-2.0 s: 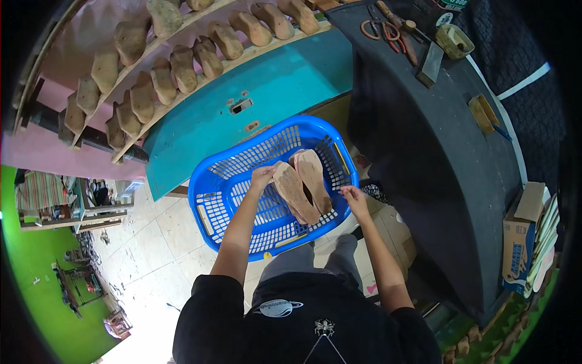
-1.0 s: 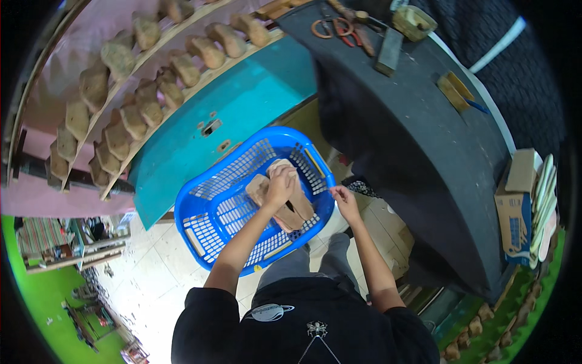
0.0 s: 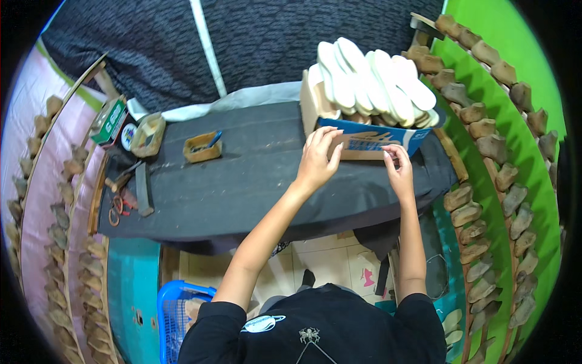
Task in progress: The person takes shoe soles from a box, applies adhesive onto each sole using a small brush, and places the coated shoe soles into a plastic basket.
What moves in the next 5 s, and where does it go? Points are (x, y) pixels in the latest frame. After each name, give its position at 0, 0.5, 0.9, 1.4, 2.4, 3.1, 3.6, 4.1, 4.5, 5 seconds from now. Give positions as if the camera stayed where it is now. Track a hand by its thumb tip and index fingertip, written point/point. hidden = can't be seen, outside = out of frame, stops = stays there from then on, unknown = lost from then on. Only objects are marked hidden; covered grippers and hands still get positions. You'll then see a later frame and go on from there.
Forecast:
tan shoe sole with white underside: (390, 85) (390, 85) (390, 83) (396, 87) (257, 122) (197, 186) stops
blue-handled glue brush: (213, 140) (213, 140) (213, 140) (213, 140) (213, 140) (213, 140) (209, 142) (198, 132) (188, 126) (154, 161)
left hand: (339, 147)/(339, 133) (370, 138)/(370, 121) (375, 136)/(374, 117) (395, 120)/(382, 89) (261, 125)/(246, 118) (190, 191)/(186, 189) (198, 191)/(189, 189) (169, 193)/(180, 187) (167, 188)/(177, 186) (167, 188)/(176, 185)
right hand: (387, 154)/(385, 149) (402, 118)/(407, 112) (392, 111)/(401, 104) (402, 110)/(404, 108) (318, 139)/(296, 141) (242, 155)/(246, 145) (221, 144)/(225, 137) (213, 130)/(216, 129) (207, 118)/(209, 119) (172, 159)/(173, 155)

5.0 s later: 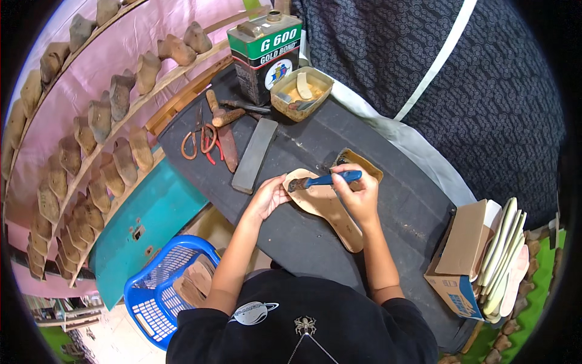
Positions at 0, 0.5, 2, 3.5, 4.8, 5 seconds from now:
blue-handled glue brush: (325, 180) (315, 187) (327, 196) (354, 204) (375, 166) (373, 170)
right hand: (334, 177)/(336, 170) (322, 189)/(325, 179) (328, 199)/(332, 191) (351, 197)/(357, 197) (378, 162)/(379, 164) (371, 167)/(373, 166)

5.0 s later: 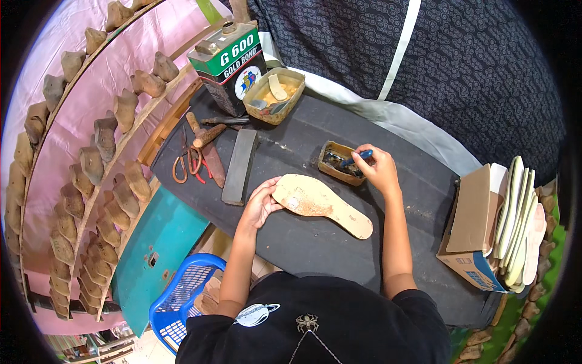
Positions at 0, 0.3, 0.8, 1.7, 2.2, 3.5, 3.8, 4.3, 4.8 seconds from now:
blue-handled glue brush: (356, 158) (366, 152) (339, 175) (333, 172) (355, 185) (358, 177) (341, 168) (347, 166) (360, 178)
left hand: (273, 184)/(283, 179) (279, 168)/(288, 170) (287, 172)/(290, 173) (287, 173)/(290, 174) unknown
right hand: (356, 154)/(360, 153) (372, 147)/(374, 147) (345, 168)/(349, 165) (339, 174)/(343, 170) (354, 174)/(359, 174) (362, 162)/(364, 168) (349, 161)/(351, 161) (354, 158)/(356, 160) (366, 162)/(369, 170)

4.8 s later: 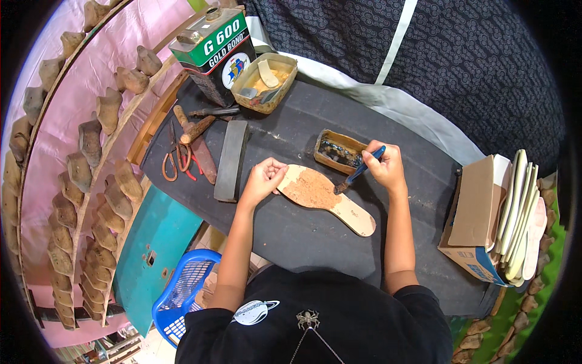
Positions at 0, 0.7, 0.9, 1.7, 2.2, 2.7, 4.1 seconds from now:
blue-handled glue brush: (360, 169) (355, 149) (366, 144) (367, 183) (373, 190) (376, 199) (377, 222)
right hand: (366, 153)/(369, 161) (355, 146)/(360, 143) (369, 139)/(371, 139) (380, 175)/(380, 176) (389, 186)/(388, 186) (387, 198)/(389, 196) (383, 217)/(387, 218)

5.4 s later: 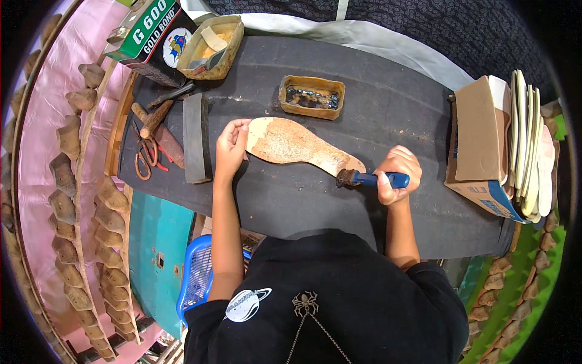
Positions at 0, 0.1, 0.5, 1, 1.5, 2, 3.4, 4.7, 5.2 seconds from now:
blue-handled glue brush: (372, 179) (368, 177) (367, 178) (374, 177) (375, 183) (380, 184) (393, 173) (396, 165) (384, 151)
right hand: (379, 173)/(381, 170) (374, 171)/(376, 168) (371, 176)/(376, 172) (385, 174)/(387, 172) (388, 183)/(389, 179) (391, 176)/(394, 178) (406, 156)/(406, 168) (413, 143)/(409, 158) (403, 130)/(398, 143)

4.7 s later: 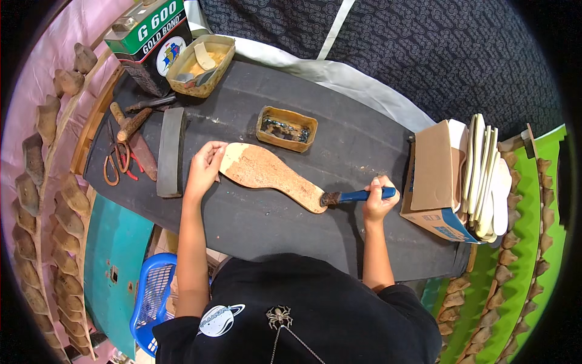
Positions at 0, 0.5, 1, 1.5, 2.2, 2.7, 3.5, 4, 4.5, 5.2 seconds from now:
tan shoe sole with white underside: (274, 174) (275, 174) (274, 172) (275, 167) (262, 205) (274, 330) (207, 359) (184, 334) (191, 307) (190, 308)
blue-handled glue brush: (357, 196) (347, 183) (360, 167) (311, 124) (321, 141) stops
left hand: (223, 149)/(227, 147) (224, 148)/(228, 147) (223, 147)/(227, 145) (225, 145)/(227, 139) (196, 181)/(195, 171) (212, 319)/(205, 310) (175, 356)/(176, 347) (159, 329)/(163, 324) (168, 306)/(172, 304) (170, 305)/(165, 304)
right hand: (374, 177)/(370, 189) (367, 165)/(361, 177) (383, 153)/(375, 162) (318, 118)/(320, 117) (370, 137)/(372, 128) (254, 283)/(246, 277) (182, 346)/(181, 342) (176, 312)/(176, 309) (182, 299)/(181, 296) (182, 303)/(182, 300)

